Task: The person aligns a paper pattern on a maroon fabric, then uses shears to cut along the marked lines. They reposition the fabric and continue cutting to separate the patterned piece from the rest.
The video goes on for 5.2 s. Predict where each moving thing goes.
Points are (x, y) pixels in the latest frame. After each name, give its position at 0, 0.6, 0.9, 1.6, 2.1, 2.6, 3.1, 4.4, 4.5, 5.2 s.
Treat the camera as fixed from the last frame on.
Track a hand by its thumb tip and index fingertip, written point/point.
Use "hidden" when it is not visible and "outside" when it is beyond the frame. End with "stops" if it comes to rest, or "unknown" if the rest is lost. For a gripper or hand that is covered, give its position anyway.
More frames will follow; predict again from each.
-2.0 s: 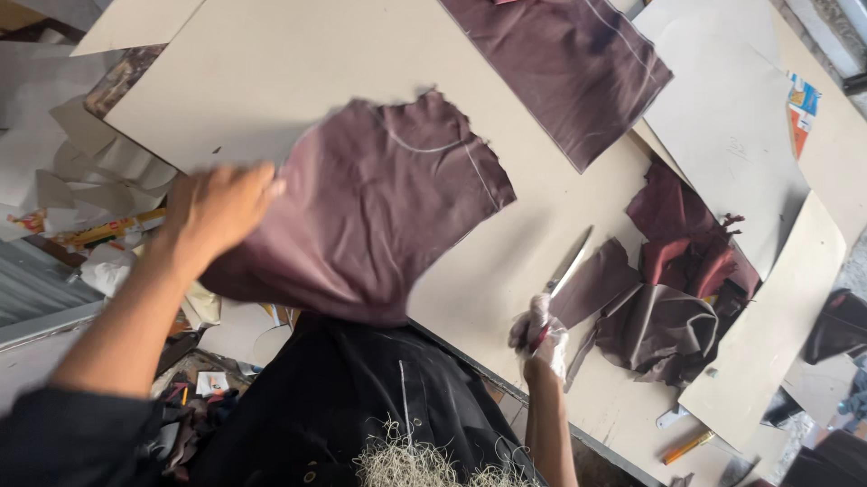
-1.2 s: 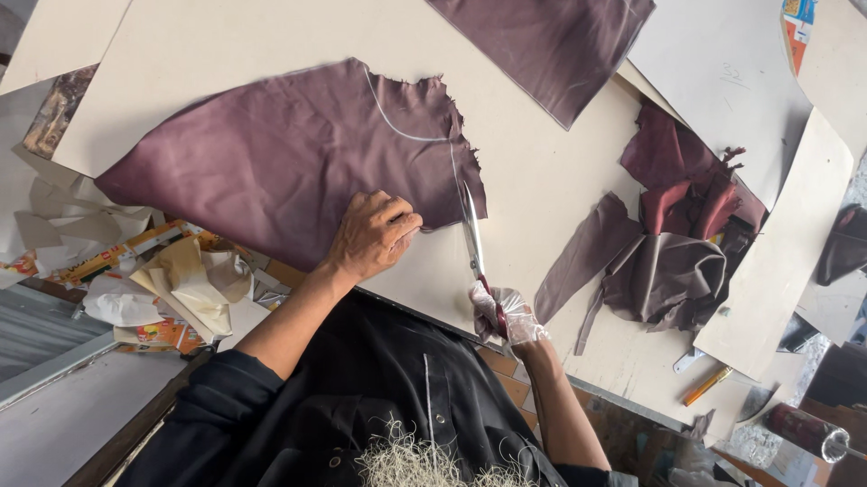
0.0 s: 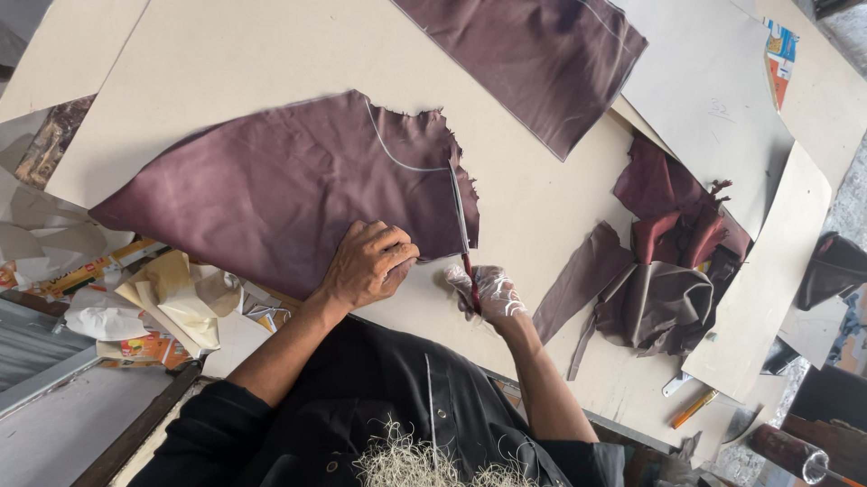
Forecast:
maroon fabric panel with chalk lines: (291, 187) (326, 242) (323, 232) (333, 230) (335, 227) (339, 228) (340, 223) (399, 222) (392, 225) (420, 128)
red-handled shears: (465, 246) (519, 346) (527, 281) (515, 266) (489, 275) (484, 288) (468, 284) (554, 255) stops
left hand: (413, 261)/(414, 255) (443, 336)/(427, 327) (453, 302)/(433, 306) (467, 314)/(435, 300) (448, 307)/(444, 294) (434, 300)/(429, 292) (406, 281)/(394, 277) (301, 198)/(281, 175) (284, 203)/(263, 189) (350, 30)/outside
right hand: (450, 266)/(457, 290) (522, 381)/(520, 392) (545, 312)/(551, 317) (546, 294)/(546, 294) (491, 303)/(505, 318) (480, 315)/(494, 337) (455, 300)/(460, 327) (545, 274)/(555, 282) (520, 262)/(525, 283) (551, 228)/(550, 231)

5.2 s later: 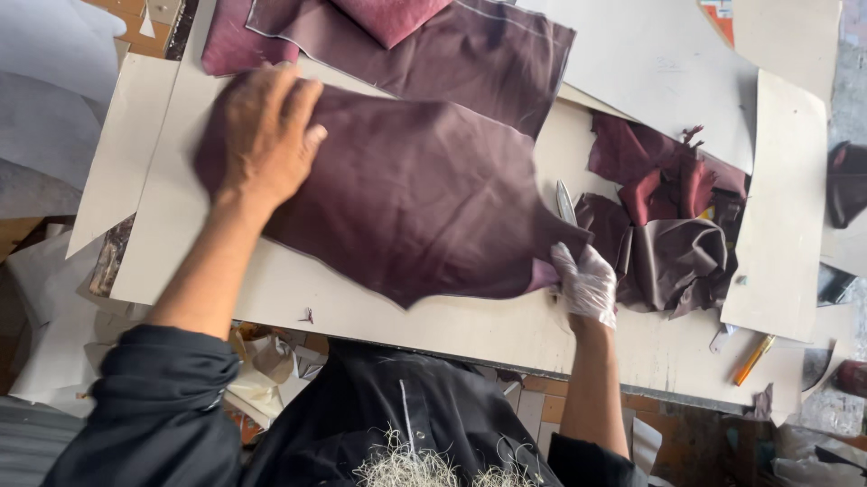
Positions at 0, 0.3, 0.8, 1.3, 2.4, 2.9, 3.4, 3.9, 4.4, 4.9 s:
maroon fabric panel with chalk lines: (400, 196) (448, 234) (441, 238) (385, 228) stops
maroon fabric panel with reddish suede back: (390, 16) (390, 16) (390, 16) (390, 16) (390, 16) (390, 16) (390, 16) outside (389, 187) (418, 193)
long cream paper pattern strip: (778, 206) (778, 206) (778, 206) (778, 206) (812, 216) (812, 163) stops
left hand: (317, 135)/(306, 92) (303, 166)/(272, 151) (300, 203)/(288, 200) (368, 227)/(340, 182) (491, 316)/(507, 285) (487, 317)/(501, 284) (488, 315)/(495, 279) (487, 320)/(491, 284) (485, 318)/(490, 284) (321, 220)/(314, 217)
right hand: (555, 250)/(557, 252) (581, 298)/(588, 301) (578, 300)/(587, 306) (616, 258)/(619, 264) outside (649, 173)/(655, 170) (469, 59)/(470, 66) outside (471, 228)/(452, 232) (355, 229)/(360, 186)

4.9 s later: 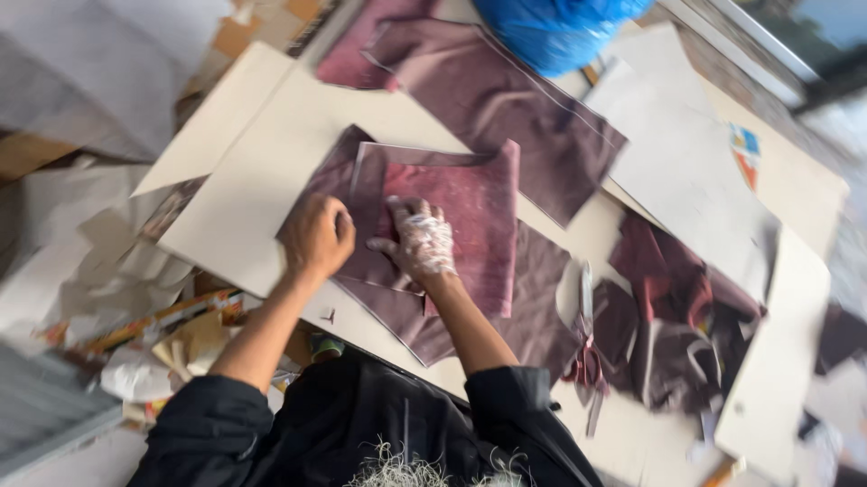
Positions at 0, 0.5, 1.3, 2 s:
maroon fabric panel with reddish suede back: (447, 216) (483, 182) (421, 234) (427, 247)
left hand: (350, 220)/(345, 216) (378, 102)/(373, 92) (304, 192)/(296, 183) (312, 178)/(297, 173)
right hand: (382, 235)/(395, 198) (638, 198)/(634, 190) (560, 317)/(567, 314) (567, 352)/(568, 362)

